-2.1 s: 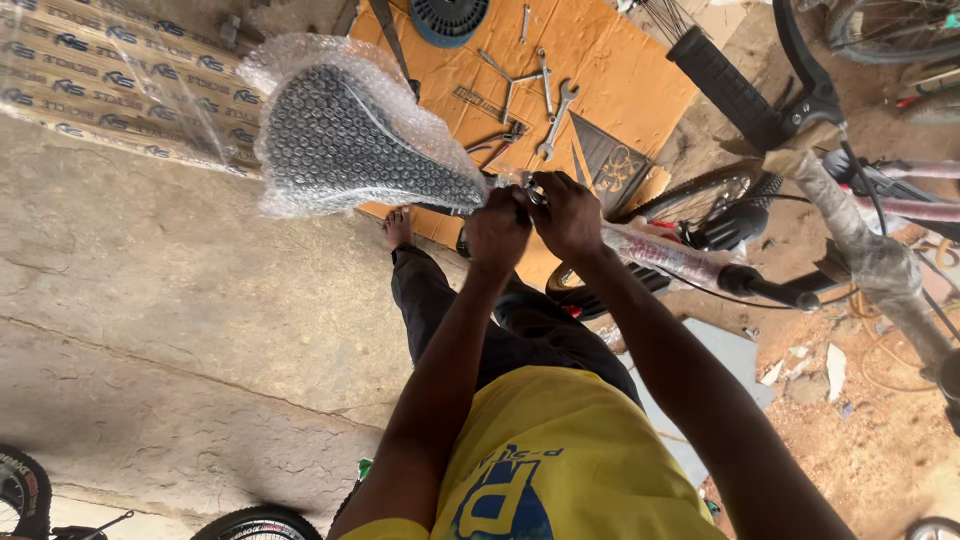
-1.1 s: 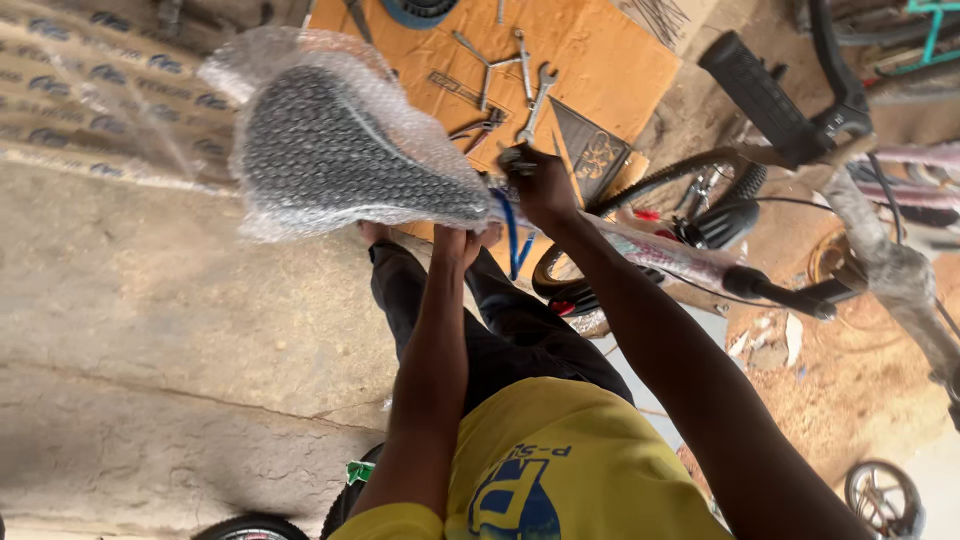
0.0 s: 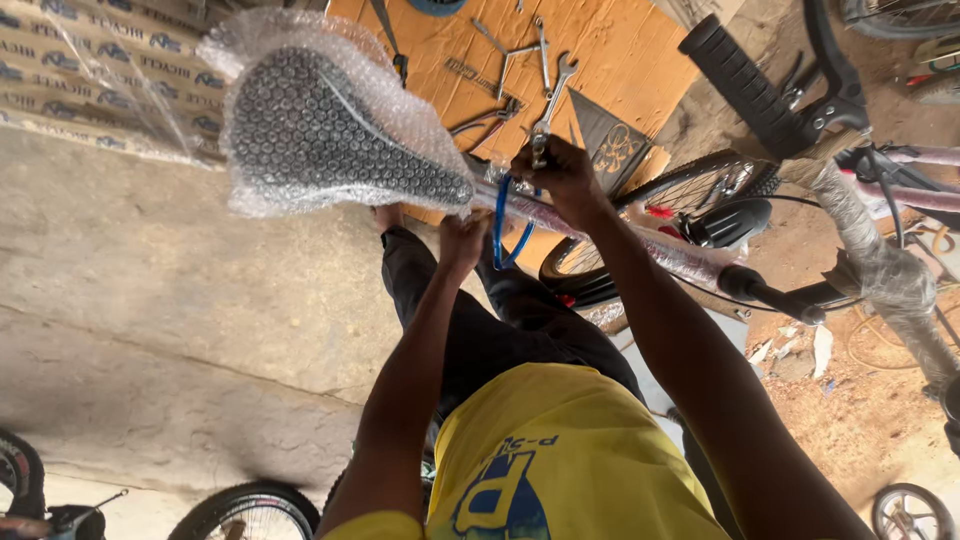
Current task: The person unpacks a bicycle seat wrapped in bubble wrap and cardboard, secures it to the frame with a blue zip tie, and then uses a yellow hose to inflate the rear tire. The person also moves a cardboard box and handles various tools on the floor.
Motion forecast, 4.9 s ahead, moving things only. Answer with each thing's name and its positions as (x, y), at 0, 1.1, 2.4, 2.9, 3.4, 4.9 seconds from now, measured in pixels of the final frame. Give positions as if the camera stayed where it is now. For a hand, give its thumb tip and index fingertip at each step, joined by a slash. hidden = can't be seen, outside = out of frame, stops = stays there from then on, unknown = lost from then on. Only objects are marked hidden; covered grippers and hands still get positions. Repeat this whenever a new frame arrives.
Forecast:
pink bicycle with wrapped seat and rack: (547, 216) (547, 216) (547, 216) (547, 216) (547, 216) (466, 196)
blue cable lock: (510, 222) (522, 205) (531, 219) (552, 216) (501, 208) (501, 208)
left hand: (490, 221)/(489, 225) (529, 255)/(525, 237) (536, 194)/(535, 183) (550, 236)/(542, 194) (312, 194)/(316, 211) (112, 90)/(127, 66)
right hand: (525, 175)/(524, 166) (524, 170)/(525, 139) (544, 190)/(539, 158) (609, 276)/(608, 268) (507, 277)/(509, 264) (208, 131)/(227, 79)

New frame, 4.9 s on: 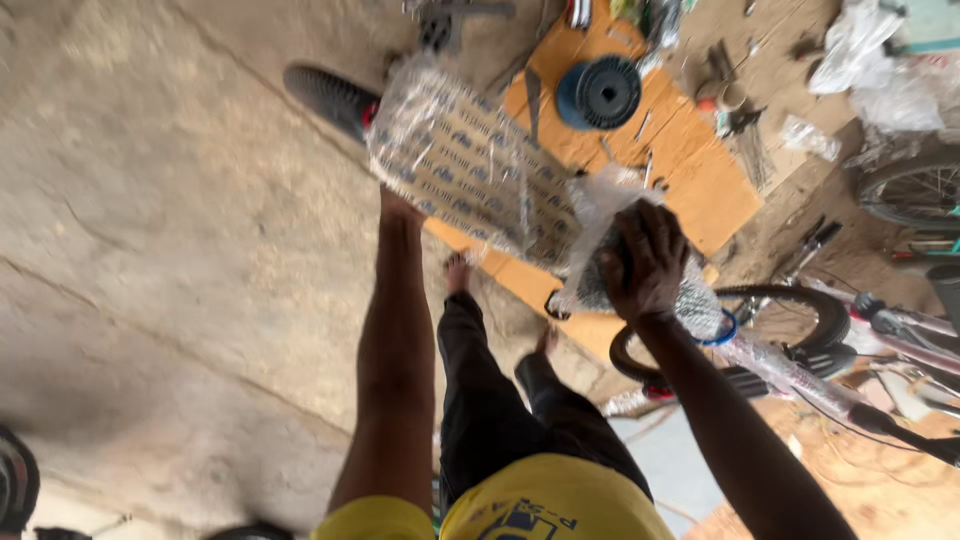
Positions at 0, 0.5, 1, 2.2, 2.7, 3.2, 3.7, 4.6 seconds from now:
pink bicycle with wrapped seat and rack: (682, 307) (693, 316) (484, 77) stops
yellow air hose with brass nozzle: hidden hidden hidden (923, 328) (923, 328) (923, 328) (923, 328) (852, 418)
left hand: (408, 159)/(422, 142) (477, 271)/(475, 288) (608, 386)/(595, 384) (834, 514)/(826, 500) outside (953, 466)/(944, 461) (889, 425)/(877, 418) (939, 448)/(917, 442)
right hand: (607, 251)/(625, 217) (620, 321)/(637, 303) (667, 508)/(662, 501) outside outside (935, 510)/(928, 506) (868, 426)/(858, 428) (892, 451)/(888, 450)

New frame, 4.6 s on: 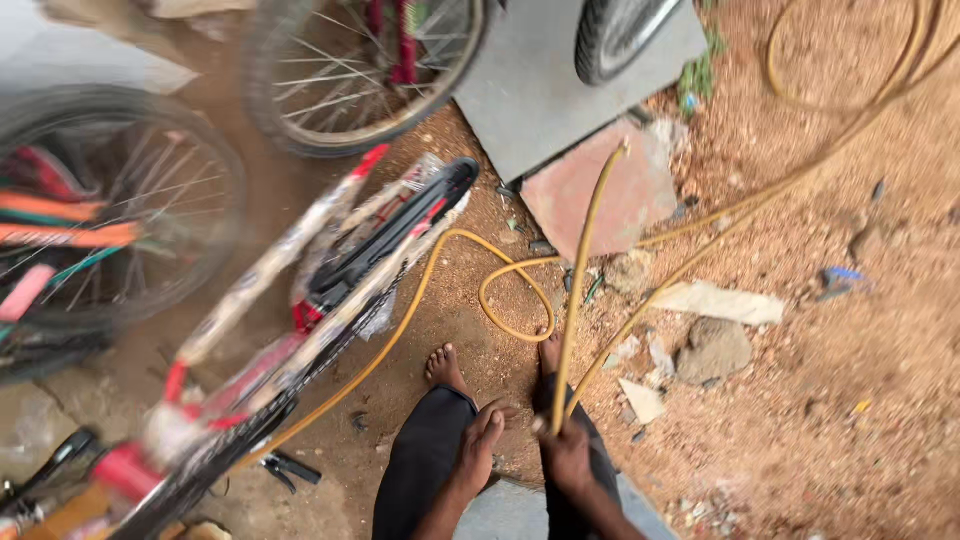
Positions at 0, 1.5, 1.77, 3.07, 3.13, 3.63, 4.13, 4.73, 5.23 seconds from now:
pink bicycle with wrapped seat and rack: (161, 512) (161, 512) (161, 512) outside outside outside outside outside outside
yellow air hose with brass nozzle: (578, 307) outside outside outside outside outside outside outside outside
left hand: (502, 412)/(511, 402) outside outside outside outside outside unknown
right hand: (538, 429)/(542, 425) outside outside outside outside outside outside outside outside

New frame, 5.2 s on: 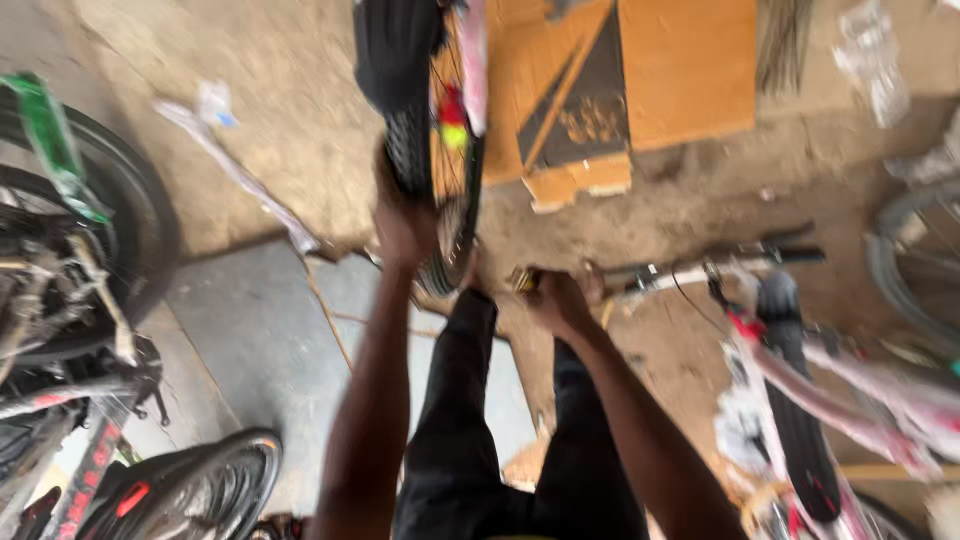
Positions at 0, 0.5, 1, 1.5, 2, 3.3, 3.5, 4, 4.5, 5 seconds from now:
pink bicycle with wrapped seat and rack: (423, 90) (437, 126) (425, 110) (419, 128) (424, 125) (423, 129) (426, 122) (457, 63) outside outside
yellow air hose with brass nozzle: (525, 279) (507, 238) (467, 213) (457, 222) (458, 218) (463, 227) (464, 223) (536, 253) (556, 275) (556, 261)
left hand: (456, 194)/(394, 155) (454, 198)/(420, 186) (434, 228)/(415, 207) (426, 252)/(417, 228) (426, 242)/(440, 207) (431, 253)/(429, 222) (433, 248)/(438, 218) (445, 242)/(440, 217) (442, 237)/(440, 217) (444, 235)/(434, 212)
right hand: (522, 282)/(529, 279) (501, 255)/(503, 241) (468, 214)/(471, 222) (462, 223)/(464, 230) (463, 219)/(465, 228) (463, 228)/(466, 223) (463, 228)/(466, 219) (466, 228)/(466, 218) (471, 230)/(470, 221) (477, 219)/(478, 216)

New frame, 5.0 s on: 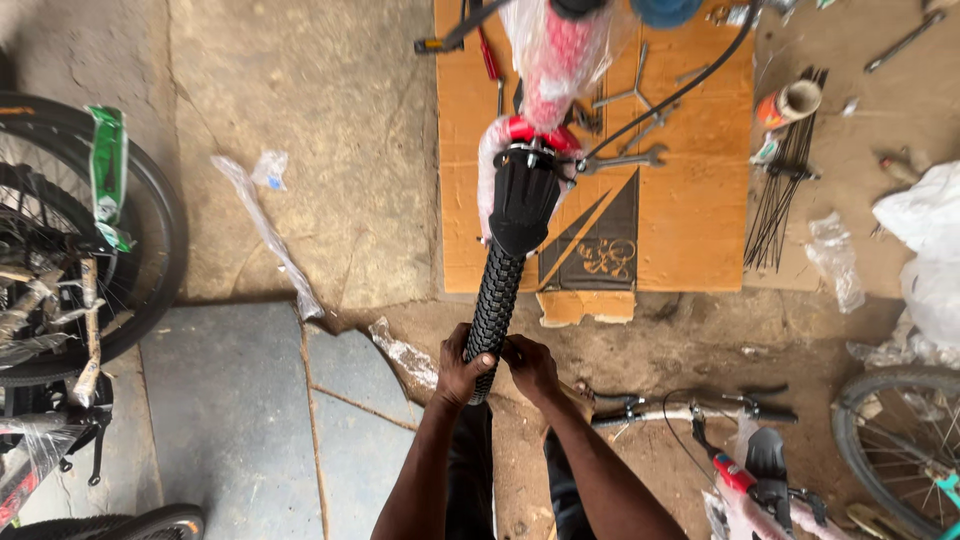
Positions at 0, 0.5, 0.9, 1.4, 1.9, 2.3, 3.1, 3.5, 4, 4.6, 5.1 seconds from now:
pink bicycle with wrapped seat and rack: (540, 112) (537, 30) outside outside outside stops
yellow air hose with brass nozzle: (578, 393) (567, 373) (580, 397) (565, 472) (576, 401) (406, 302) outside outside outside outside outside
left hand: (496, 355)/(480, 329) (524, 300)/(497, 307) (532, 298)/(501, 301) (581, 287)/(538, 289) (490, 342)/(475, 344) (297, 323)/(294, 332) (237, 69)/(230, 74) outside outside outside outside
right hand: (509, 340)/(508, 337) (565, 373)/(563, 366) (569, 394)/(572, 379) (555, 466)/(553, 452) (578, 417)/(582, 423) (401, 322)/(414, 325) outside outside outside outside outside

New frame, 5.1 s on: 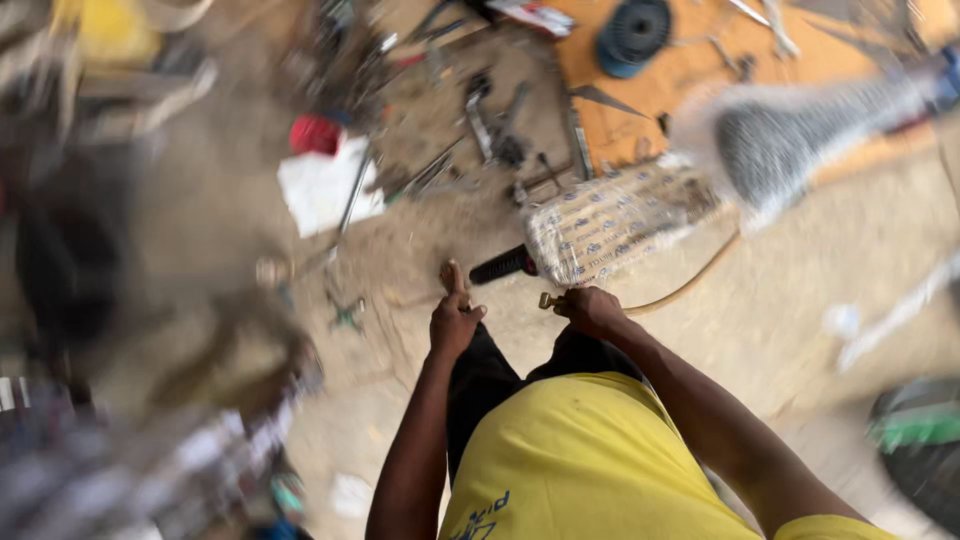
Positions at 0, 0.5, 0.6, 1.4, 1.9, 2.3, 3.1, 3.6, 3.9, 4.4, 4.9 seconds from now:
pink bicycle with wrapped seat and rack: (750, 172) (750, 172) (750, 172) (533, 215) (525, 200) (514, 214) (519, 205) (536, 187) (548, 175) (563, 177) (614, 184)
yellow air hose with brass nozzle: (682, 289) (644, 369) (638, 369) (589, 325) (583, 294) (587, 287) (596, 273) (604, 278) (620, 278) (616, 284) (638, 285)
left hand: (483, 309)/(468, 302) (442, 308)/(436, 285) (448, 314)/(445, 287) (471, 239)/(481, 246) (449, 227)/(460, 234) (450, 229)/(461, 235) (449, 232)/(459, 236) (461, 227)/(470, 230) (470, 223)/(478, 225) (469, 229)/(478, 229) (478, 235)/(488, 233)
right hand: (556, 313)/(564, 310) (496, 366)/(502, 369) (490, 370)/(498, 372) (522, 287)/(529, 286) (513, 267)/(515, 263) (515, 265)/(521, 257) (510, 266)/(522, 257) (509, 268)/(511, 269) (512, 265)/(518, 265) (510, 264)/(518, 262) (508, 276)/(512, 276)

